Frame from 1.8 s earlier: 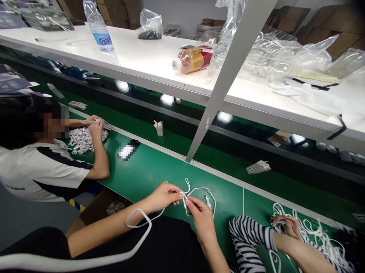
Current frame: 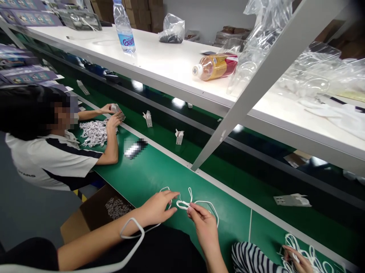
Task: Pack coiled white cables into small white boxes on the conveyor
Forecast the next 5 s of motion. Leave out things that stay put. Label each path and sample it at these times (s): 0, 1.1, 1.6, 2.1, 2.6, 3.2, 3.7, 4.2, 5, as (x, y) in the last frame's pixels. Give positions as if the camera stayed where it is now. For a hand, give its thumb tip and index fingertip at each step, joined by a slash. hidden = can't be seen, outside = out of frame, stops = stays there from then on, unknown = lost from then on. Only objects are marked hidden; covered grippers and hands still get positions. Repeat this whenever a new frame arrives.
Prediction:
small white box: (179, 137) (188, 132) (182, 151) hidden hidden hidden hidden hidden (234, 173)
left hand: (176, 209)/(181, 198) (187, 145)/(184, 135) (179, 173)/(179, 161) (174, 220)/(178, 193) (180, 220)/(183, 200) (180, 215)/(185, 199) (178, 219)/(178, 194) (177, 211)/(179, 195) (166, 191)/(170, 179)

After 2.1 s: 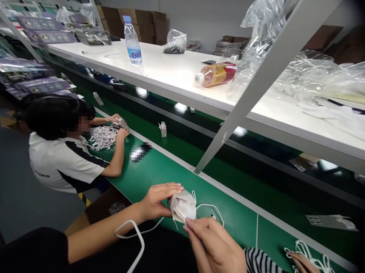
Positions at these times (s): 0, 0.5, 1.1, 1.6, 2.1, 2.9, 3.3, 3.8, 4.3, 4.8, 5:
small white box: (182, 206) hidden (206, 228) (207, 221) (226, 227) (238, 175) (251, 170) (266, 184) stops
white cable: (212, 206) (212, 206) (212, 206) (212, 206) (212, 206) (212, 206) (212, 206) (211, 206) (206, 202) (193, 207) (192, 208)
left hand: (180, 218)/(183, 192) (185, 218)/(188, 198) (185, 214)/(189, 197) (183, 217)/(183, 193) (183, 210)/(184, 193) (171, 192)/(175, 181) unknown

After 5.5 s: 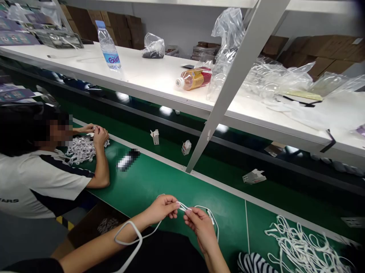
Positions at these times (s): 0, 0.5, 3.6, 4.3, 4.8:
small white box: (155, 136) (155, 136) (172, 238) (194, 249) (196, 245)
left hand: (181, 204)/(179, 210) (183, 204)/(180, 211) (178, 230)/(178, 223) (192, 235)/(188, 207) (186, 225)/(186, 213)
right hand: (186, 211)/(186, 210) (192, 205)/(189, 202) unknown

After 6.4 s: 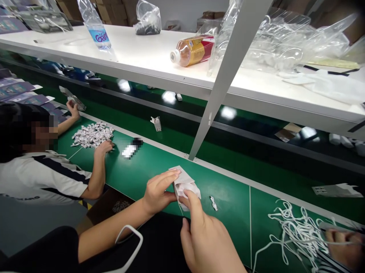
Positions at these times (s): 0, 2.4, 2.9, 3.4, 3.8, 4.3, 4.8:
small white box: (186, 187) hidden (299, 170) stops
white cable: hidden hidden hidden (234, 197) (196, 195) (196, 202) (191, 195)

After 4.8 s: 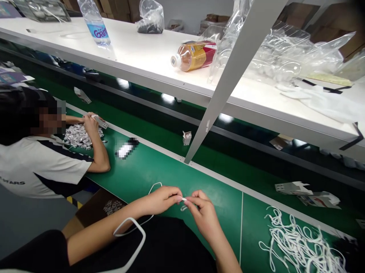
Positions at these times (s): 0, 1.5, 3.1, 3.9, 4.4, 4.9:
white cable: (184, 202) (200, 197) (192, 214) (188, 226) (192, 221) hidden
small white box: (187, 138) (180, 137) (185, 207) (195, 218) (197, 223) (195, 212)
left hand: (183, 197)/(182, 203) (180, 146)/(176, 145) (186, 211)/(186, 189) (190, 213)/(191, 195) (191, 216)/(192, 198) (187, 206)/(190, 193)
right hand: (185, 199)/(182, 202) (201, 192)/(196, 195) (191, 221)/(186, 197) (199, 228)/(191, 230) (200, 233)/(191, 231) (187, 243)/(182, 213)

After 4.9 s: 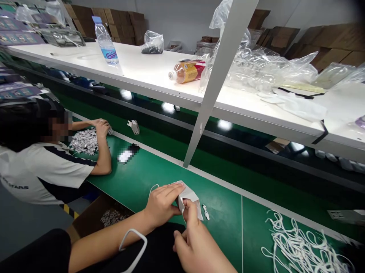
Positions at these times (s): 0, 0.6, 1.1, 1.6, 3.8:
small white box: (189, 199) (183, 197) (179, 195) (190, 200) (250, 168)
left hand: (184, 200)/(186, 188) (181, 195)/(181, 184) (179, 195)/(179, 182) (182, 198)/(188, 191) (161, 193)/(161, 189)
right hand: (183, 232)/(179, 205) (180, 229)/(175, 200) (180, 228)/(183, 192) (174, 228)/(177, 190) (282, 220)/(281, 221)

